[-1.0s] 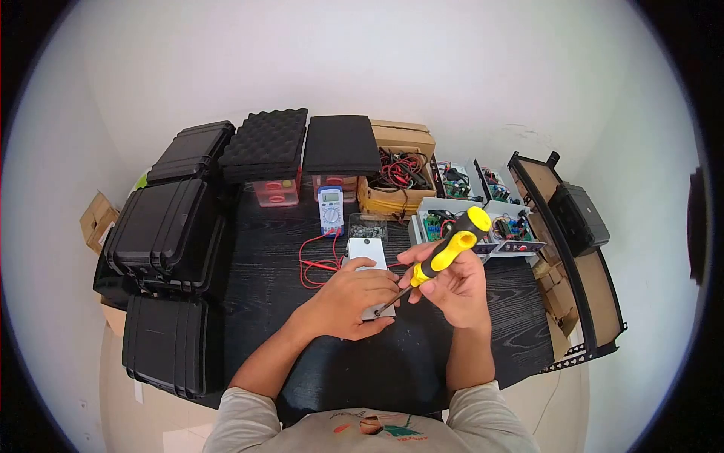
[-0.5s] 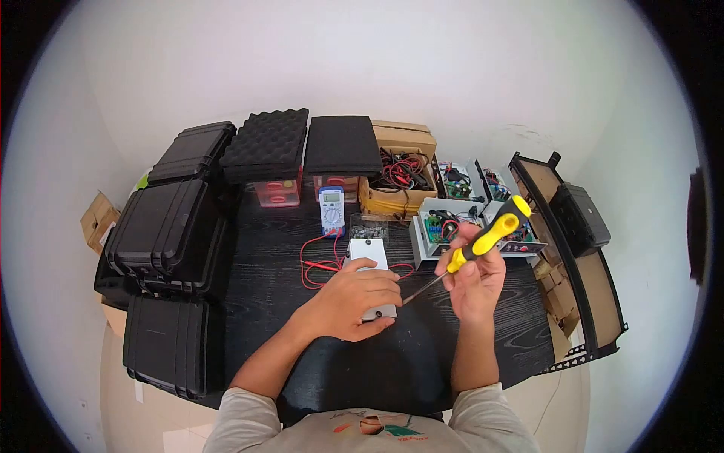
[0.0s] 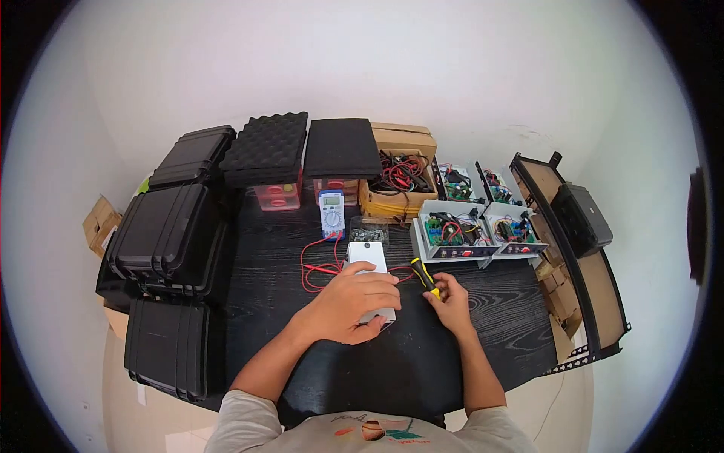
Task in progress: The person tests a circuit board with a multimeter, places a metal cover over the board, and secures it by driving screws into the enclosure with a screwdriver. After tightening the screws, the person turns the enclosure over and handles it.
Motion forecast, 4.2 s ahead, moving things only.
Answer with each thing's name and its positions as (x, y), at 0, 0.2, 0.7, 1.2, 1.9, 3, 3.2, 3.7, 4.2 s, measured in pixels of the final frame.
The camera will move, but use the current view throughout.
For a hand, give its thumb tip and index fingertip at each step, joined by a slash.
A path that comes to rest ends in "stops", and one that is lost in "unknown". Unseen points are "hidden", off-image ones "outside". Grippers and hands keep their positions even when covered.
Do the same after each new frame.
light gray metal enclosure: (370, 282) (371, 282) (372, 282) (356, 288) (324, 300) (342, 328) (371, 336) (450, 343) (492, 322)
left hand: (380, 319)/(396, 309) (379, 320)/(397, 309) (379, 320)/(396, 309) (359, 322)/(380, 312) (289, 294)/(313, 284) (307, 338)/(302, 301) (340, 348)/(337, 312) (427, 380)/(430, 325) (472, 357)/(477, 302)
right hand: (426, 296)/(435, 277) (427, 294)/(433, 279) (433, 294)/(437, 282) (430, 298)/(431, 284) (363, 334)/(362, 307) (378, 362)/(383, 336) (405, 367)/(410, 343) (473, 362)/(484, 344) (515, 333)/(523, 320)

